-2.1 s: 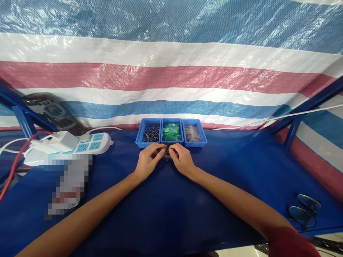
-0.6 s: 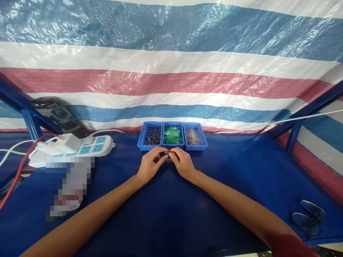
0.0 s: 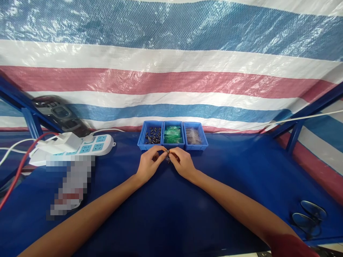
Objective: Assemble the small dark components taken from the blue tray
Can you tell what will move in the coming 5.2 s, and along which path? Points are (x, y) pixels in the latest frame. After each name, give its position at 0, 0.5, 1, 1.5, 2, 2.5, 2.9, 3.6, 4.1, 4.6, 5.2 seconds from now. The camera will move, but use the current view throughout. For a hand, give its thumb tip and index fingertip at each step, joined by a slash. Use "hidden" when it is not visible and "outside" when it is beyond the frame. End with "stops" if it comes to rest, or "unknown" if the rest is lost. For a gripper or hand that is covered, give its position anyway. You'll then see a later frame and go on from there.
left hand: (166, 154)/(166, 152) (164, 153)/(166, 150) (165, 152)/(165, 149) (166, 154)/(166, 151) (168, 156)/(168, 149) (166, 154)/(166, 150) (166, 155)/(167, 150) (163, 152)/(162, 161) (164, 153)/(166, 153) stops

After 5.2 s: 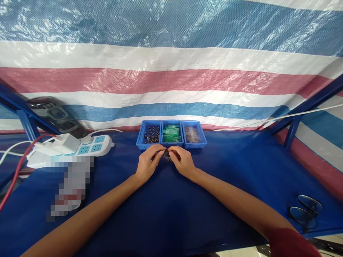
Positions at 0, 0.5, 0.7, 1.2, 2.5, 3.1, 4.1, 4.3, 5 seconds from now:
small dark component: (167, 150) (165, 151) (166, 152) (175, 147) (168, 150) (168, 150) (168, 149) (167, 150) (166, 153)
right hand: (171, 153)/(167, 152) (169, 155)/(166, 154) (168, 156)/(165, 154) (178, 146)/(177, 154) (171, 152)/(169, 154) (171, 152)/(168, 153) (171, 151)/(169, 157) (171, 151)/(169, 157) (167, 157)/(166, 155)

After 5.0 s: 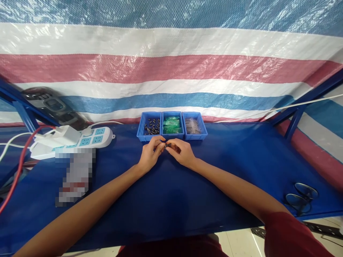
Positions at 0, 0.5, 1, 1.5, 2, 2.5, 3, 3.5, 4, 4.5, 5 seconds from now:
left hand: (164, 144)/(165, 141) (164, 143)/(165, 139) (164, 146)/(164, 142) (163, 144)/(165, 140) (166, 145)/(168, 141) (165, 145)/(166, 141) (162, 144)/(166, 139) (163, 145)/(165, 144) (164, 145)/(165, 141) (164, 144)/(163, 152) (165, 145)/(160, 156)

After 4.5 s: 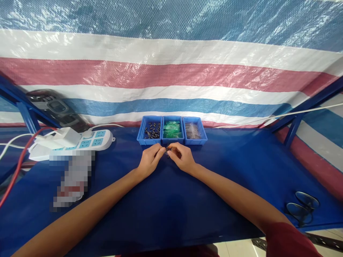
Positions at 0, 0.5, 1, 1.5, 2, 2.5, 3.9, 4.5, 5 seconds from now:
left hand: (164, 148)/(162, 156) (165, 149)/(160, 160) (167, 152)/(169, 149) (164, 149)/(168, 147) (165, 150)/(164, 146) (167, 151)/(168, 145) (164, 150)/(165, 148) (167, 151)/(168, 147) (165, 149)/(164, 155)

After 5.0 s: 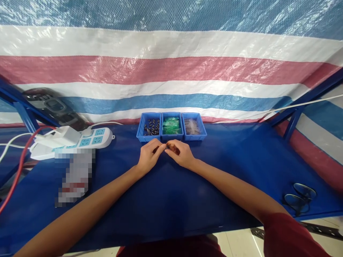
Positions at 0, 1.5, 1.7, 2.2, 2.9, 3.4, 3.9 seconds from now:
left hand: (164, 146)/(163, 151) (163, 145)/(163, 149) (164, 146)/(165, 142) stops
right hand: (166, 151)/(167, 148) (171, 143)/(170, 144) (171, 143)/(170, 144) (172, 143)/(170, 149) (169, 146)/(169, 145) (170, 145)/(170, 144) (173, 143)/(170, 141)

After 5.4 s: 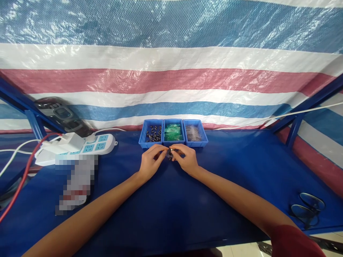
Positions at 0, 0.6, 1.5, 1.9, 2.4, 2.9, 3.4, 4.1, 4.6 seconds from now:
right hand: (172, 152)/(169, 150) (173, 151)/(169, 148) (171, 154)/(168, 152) (172, 153)/(171, 152) (173, 152)/(170, 152) (174, 152)/(171, 151) (170, 156)/(168, 154) (171, 152)/(171, 158) (173, 152)/(170, 152)

